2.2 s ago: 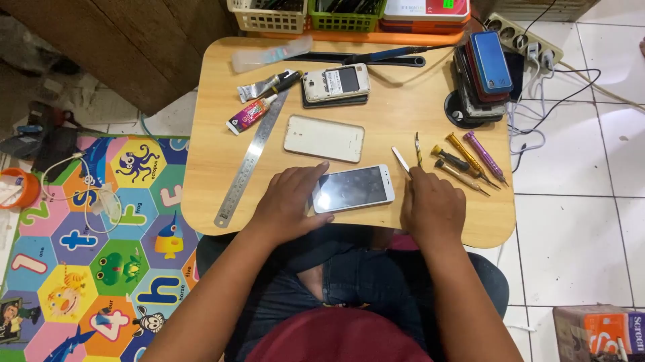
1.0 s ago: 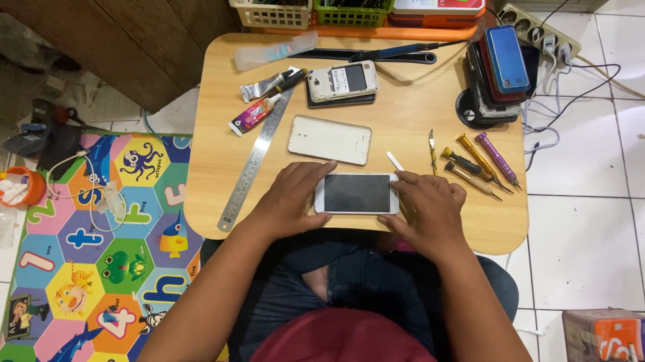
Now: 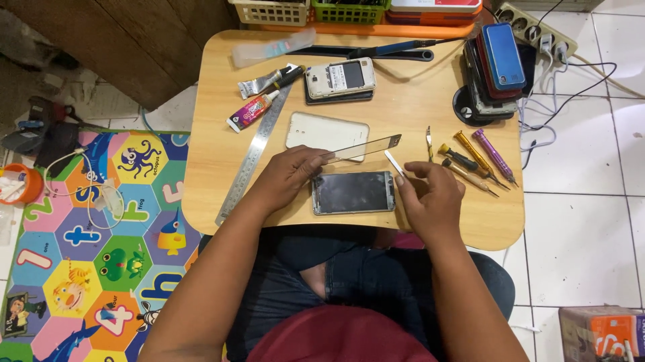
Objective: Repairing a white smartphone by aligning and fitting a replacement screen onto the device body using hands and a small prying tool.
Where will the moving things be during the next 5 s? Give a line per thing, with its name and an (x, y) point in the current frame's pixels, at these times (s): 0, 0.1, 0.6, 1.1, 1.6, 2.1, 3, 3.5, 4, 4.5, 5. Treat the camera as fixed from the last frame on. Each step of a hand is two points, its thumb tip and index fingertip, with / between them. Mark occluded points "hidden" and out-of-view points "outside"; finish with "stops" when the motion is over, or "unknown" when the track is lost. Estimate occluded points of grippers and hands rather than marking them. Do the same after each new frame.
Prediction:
smartphone body with dark display: (353, 193) (353, 193) (352, 194) (352, 193) (351, 193) (363, 195) (367, 202) stops
white-framed replacement screen glass: (358, 151) (356, 150) (353, 149) (357, 161) (339, 163) (347, 152) stops
left hand: (319, 153)/(332, 155) (317, 153)/(330, 155) (314, 157)/(329, 152) (318, 171)/(333, 160) (318, 187)/(317, 159) (363, 221)/(363, 176) (373, 229)/(372, 178) (375, 229)/(376, 177) (374, 229)/(379, 176) (378, 228)/(385, 175) (378, 230)/(386, 177)
right hand: (399, 179)/(409, 167) (384, 195)/(393, 180) (366, 218)/(375, 177) (364, 216)/(385, 181) (400, 198)/(399, 185) (402, 199)/(394, 188) (399, 207)/(393, 194) (388, 210)/(384, 199) (388, 211)/(385, 192) (398, 202)/(386, 188) (399, 204)/(391, 187)

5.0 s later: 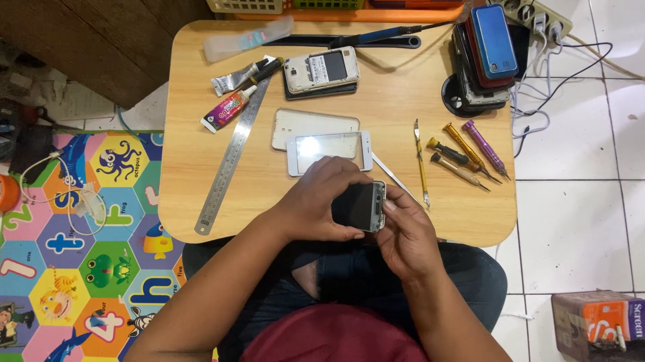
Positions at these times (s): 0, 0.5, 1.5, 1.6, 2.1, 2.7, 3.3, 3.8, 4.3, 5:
smartphone body with dark display: (355, 206) (359, 202) (347, 205) (344, 207) (343, 211) (343, 212) (341, 211) (340, 200) (335, 200) (335, 203)
left hand: (365, 235)/(372, 178) (365, 228)/(374, 177) (304, 194)/(316, 181) (303, 197)/(316, 184) (309, 203)/(317, 197) (310, 195)/(316, 197) (300, 202)/(310, 200) (320, 223)/(312, 175) (316, 226)/(309, 182) (311, 231)/(303, 201)
right hand: (387, 205)/(379, 186) (391, 205)/(387, 188) (386, 212)/(387, 189) (386, 214)/(385, 195) (383, 204)/(381, 201) (382, 204)/(381, 200) (383, 205)/(380, 202) (379, 195)/(377, 196) (375, 199)/(374, 192) (360, 230)/(364, 202)

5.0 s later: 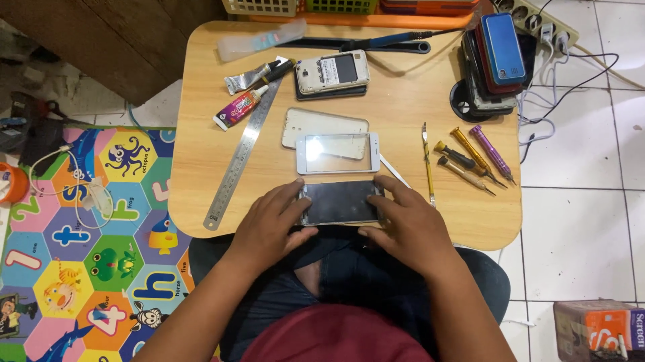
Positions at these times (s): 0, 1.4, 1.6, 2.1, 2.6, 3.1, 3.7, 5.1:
smartphone body with dark display: (342, 202) (348, 205) (354, 213) (355, 227) (351, 228) (350, 227) (346, 223) (344, 205)
left hand: (317, 229)/(310, 200) (309, 226)/(299, 173) (305, 218)/(319, 198) (310, 228)/(315, 222) (307, 223)/(311, 219) (308, 222)/(310, 219) (308, 219)/(309, 217) (325, 228)/(322, 192)
right hand: (366, 229)/(370, 202) (374, 231)/(379, 204) (382, 238)/(387, 212) (382, 249)/(386, 222) (401, 221)/(395, 199) (396, 220)/(391, 205) (387, 227)/(386, 211) (381, 187)/(388, 165)

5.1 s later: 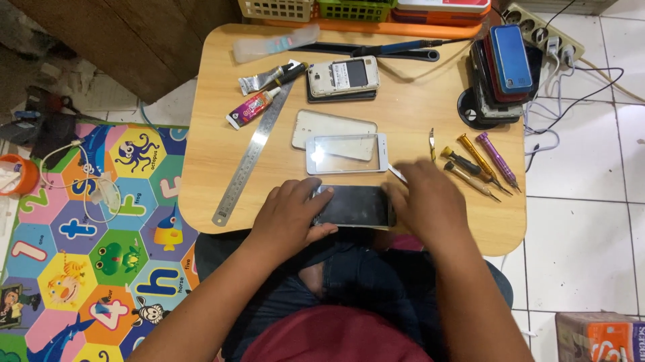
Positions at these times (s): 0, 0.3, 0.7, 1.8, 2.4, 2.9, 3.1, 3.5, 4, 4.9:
white-framed replacement screen glass: (347, 154) (347, 154) (349, 150) (356, 204) (353, 204) (354, 204) (357, 203) (357, 202) (357, 197) (367, 200)
left hand: (332, 228)/(330, 192) (335, 225)/(332, 186) (305, 206)/(291, 177) (324, 229)/(322, 194) (323, 226)/(324, 198) (333, 230)/(326, 197) (344, 230)/(342, 194) (345, 226)/(344, 193) (345, 218)/(345, 186) (353, 224)/(354, 194)
right hand: (389, 189)/(396, 168) (374, 177)/(380, 143) (380, 175)/(382, 148) (390, 229)/(385, 204) (386, 229)/(384, 208) (389, 228)/(386, 208) (391, 228)/(388, 201) (387, 233)/(397, 190) (395, 227)/(403, 210) (412, 213)/(415, 203)

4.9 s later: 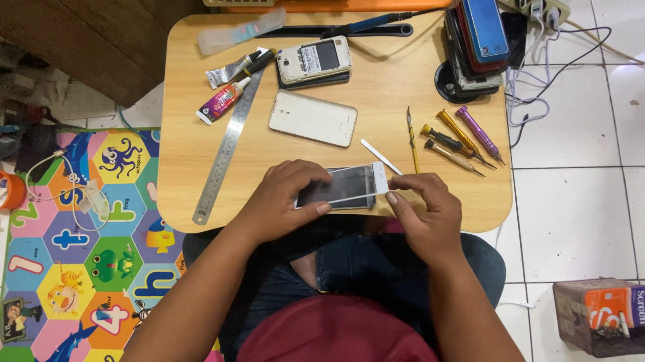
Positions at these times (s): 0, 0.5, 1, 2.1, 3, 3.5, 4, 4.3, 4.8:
white-framed replacement screen glass: (343, 185) (348, 186) (355, 192) (439, 161) (414, 176) (425, 176) (387, 173) (376, 174) (372, 174)
left hand: (331, 211)/(330, 180) (341, 205)/(334, 180) (353, 211)/(353, 171) (323, 221)/(320, 181) (376, 234)/(374, 232) (333, 224)/(326, 169) (331, 221)/(324, 170) (331, 220)/(322, 170) (332, 219)/(319, 168)
right hand: (390, 194)/(392, 183) (391, 200)/(382, 190) (386, 223)/(384, 201) (437, 225)/(422, 194) (388, 235)/(393, 204) (392, 219)/(404, 186) (384, 212)/(388, 180) (382, 208)/(383, 178) (382, 206)/(381, 175)

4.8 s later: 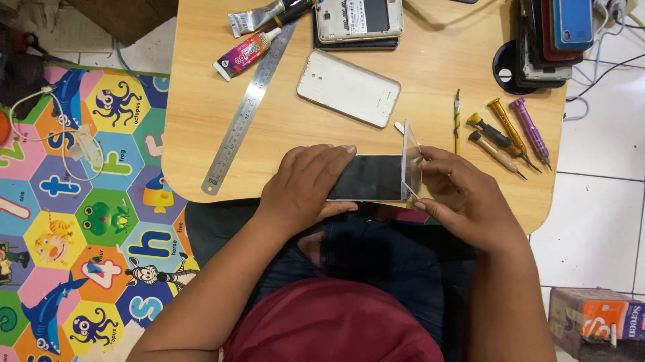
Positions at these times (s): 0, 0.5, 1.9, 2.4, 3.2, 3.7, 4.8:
smartphone body with dark display: (364, 178) (363, 178) (365, 177) (367, 177) (361, 178) (377, 175) (377, 177)
white-framed replacement screen glass: (411, 164) (405, 163) (497, 142) (473, 155) (394, 167) (421, 157) (448, 143)
left hand: (357, 206)/(353, 149) (357, 206)/(352, 148) (360, 211)/(351, 149) (357, 200)/(354, 152) (357, 198)/(351, 149) (375, 220)/(384, 186) (376, 213)/(386, 166)
right hand: (416, 200)/(422, 167) (416, 200)/(422, 166) (452, 209)/(460, 159) (432, 212)/(446, 164) (408, 201)/(404, 165) (422, 201)/(423, 163) (444, 209)/(454, 164)

